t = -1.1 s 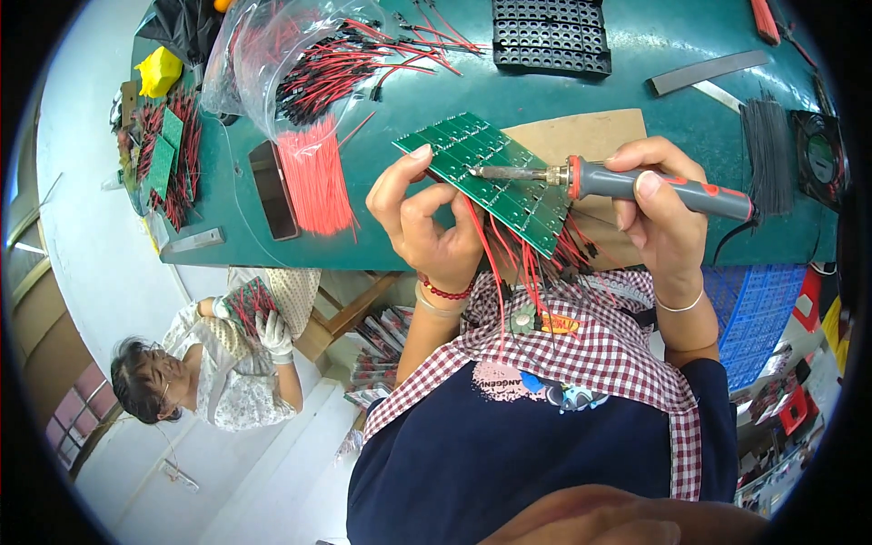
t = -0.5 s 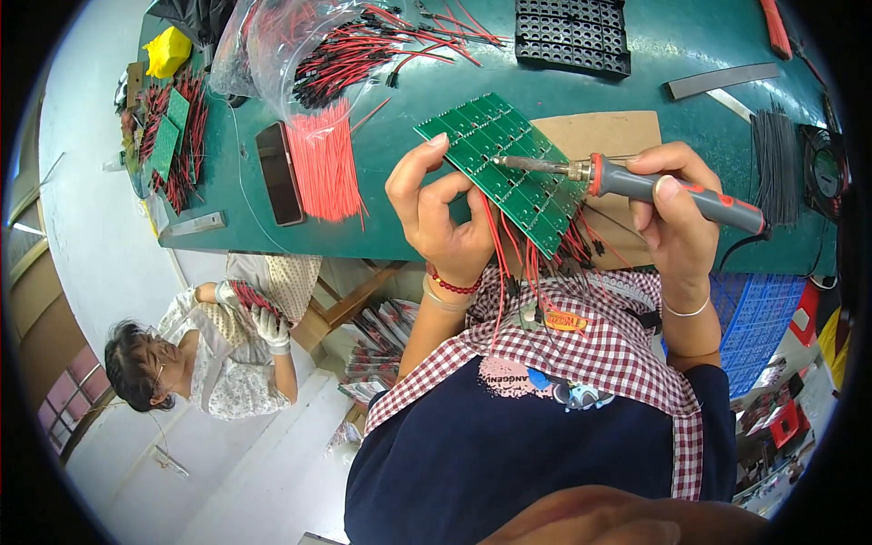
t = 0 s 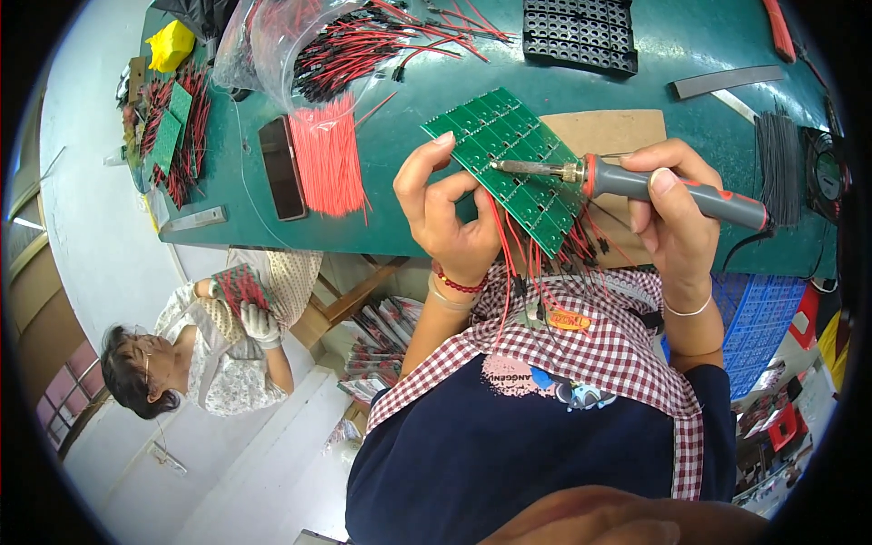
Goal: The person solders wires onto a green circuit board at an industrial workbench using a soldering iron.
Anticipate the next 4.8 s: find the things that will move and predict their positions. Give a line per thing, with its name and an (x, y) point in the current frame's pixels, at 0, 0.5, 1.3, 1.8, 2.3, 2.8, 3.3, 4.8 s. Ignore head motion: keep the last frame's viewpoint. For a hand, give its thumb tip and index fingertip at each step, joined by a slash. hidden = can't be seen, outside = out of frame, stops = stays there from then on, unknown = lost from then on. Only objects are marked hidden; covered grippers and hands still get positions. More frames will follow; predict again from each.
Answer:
green circuit board with red and black wires: (514, 163) (512, 165) (512, 164) (511, 164) (509, 164) (507, 165) (557, 154) (572, 152)
gray and red soldering iron: (632, 184) (611, 250) (620, 225) (638, 221) (641, 212) (666, 191) (713, 192) (642, 239)
left hand: (482, 172)/(478, 176) (480, 180)/(477, 181) (477, 179)/(476, 182) (479, 179)/(476, 183) (479, 182)/(474, 178) (467, 198)/(478, 191) (523, 221)/(535, 204) (514, 196)/(510, 193)
right hand: (656, 169)/(625, 164) (611, 260)/(613, 223) (618, 223)/(614, 201) (647, 221)/(640, 200) (653, 212)/(642, 192) (685, 196)/(673, 171) (737, 200)/(722, 172) (652, 246)/(652, 227)

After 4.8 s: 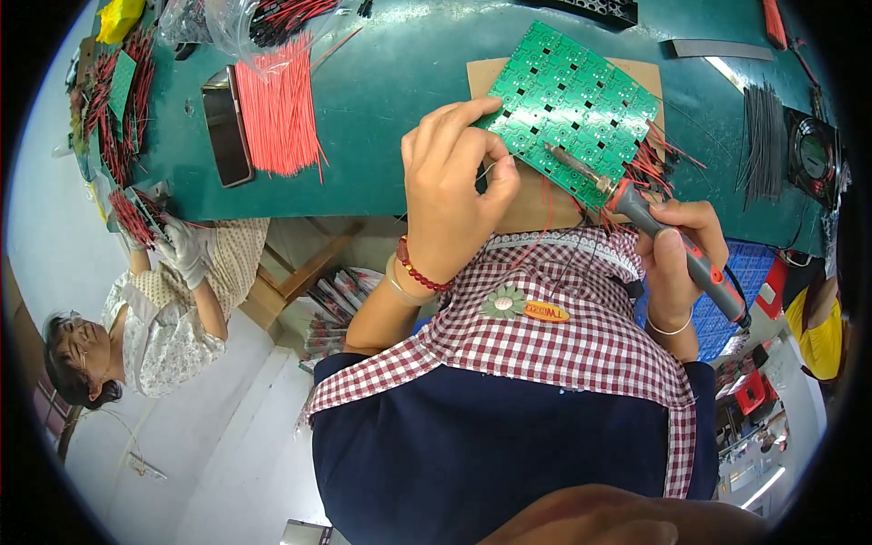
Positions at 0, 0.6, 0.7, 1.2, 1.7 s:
gray and red soldering iron: (647, 221) (635, 225) (630, 227) (650, 230) (695, 205)
left hand: (493, 159)/(490, 155) (499, 159)/(499, 154) (502, 159)/(500, 153) (496, 154)/(491, 149) outside
right hand: (660, 230)/(658, 208) (640, 233)/(643, 212) (630, 238)/(637, 215) (651, 241)/(658, 215) (708, 228)/(708, 191)

